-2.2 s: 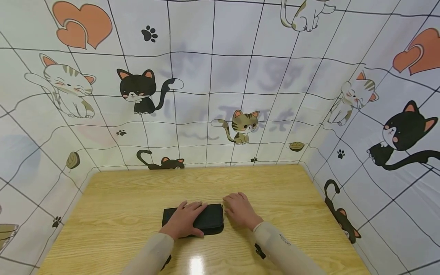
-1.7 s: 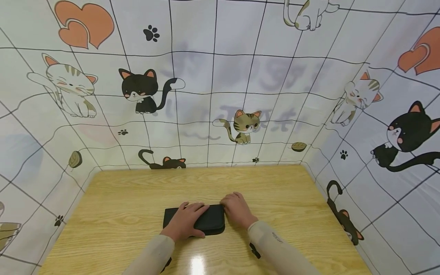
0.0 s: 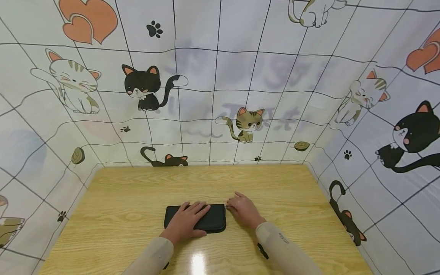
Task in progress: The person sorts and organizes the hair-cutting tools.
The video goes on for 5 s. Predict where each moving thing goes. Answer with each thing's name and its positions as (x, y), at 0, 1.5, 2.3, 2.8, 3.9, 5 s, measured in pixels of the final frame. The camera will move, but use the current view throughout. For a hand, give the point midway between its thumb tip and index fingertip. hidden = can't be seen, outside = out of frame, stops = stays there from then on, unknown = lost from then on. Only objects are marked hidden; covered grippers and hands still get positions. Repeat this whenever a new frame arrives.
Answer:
right hand: (229, 208) (233, 211) (234, 217) (233, 220) (232, 224) (228, 229)

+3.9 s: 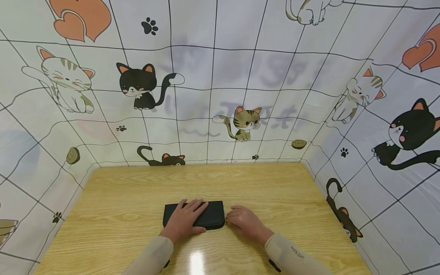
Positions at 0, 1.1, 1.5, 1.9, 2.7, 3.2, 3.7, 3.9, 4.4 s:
black zippered tool case: (195, 216) (194, 216) (194, 217) (194, 217) (203, 211) (206, 209) (211, 206) stops
left hand: (210, 217) (209, 217) (189, 220) (182, 220) (196, 224) (200, 226) (212, 223) (212, 219) (209, 217)
right hand: (230, 223) (226, 228) (227, 228) (227, 227) (232, 203) (230, 194) (229, 187) stops

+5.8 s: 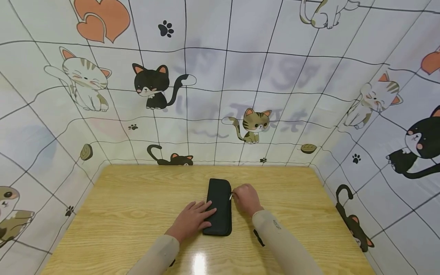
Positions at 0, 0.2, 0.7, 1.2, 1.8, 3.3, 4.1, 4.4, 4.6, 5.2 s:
right hand: (237, 195) (237, 195) (234, 195) (234, 193) (234, 192) (237, 192) (237, 198) (236, 200) (236, 201) (236, 207)

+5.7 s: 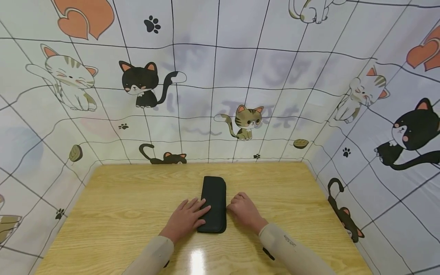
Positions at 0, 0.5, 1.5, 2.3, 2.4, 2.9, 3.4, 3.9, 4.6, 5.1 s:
right hand: (231, 209) (231, 209) (231, 221) (225, 235) (224, 235) (220, 241) (214, 241) (208, 239) stops

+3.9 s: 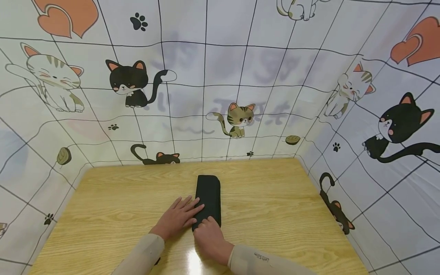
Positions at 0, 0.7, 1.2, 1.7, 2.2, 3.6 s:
left hand: (202, 214) (201, 214) (202, 214) (203, 213) (204, 212) (214, 214)
right hand: (203, 238) (203, 237) (200, 237) (200, 237) (208, 226) (251, 193)

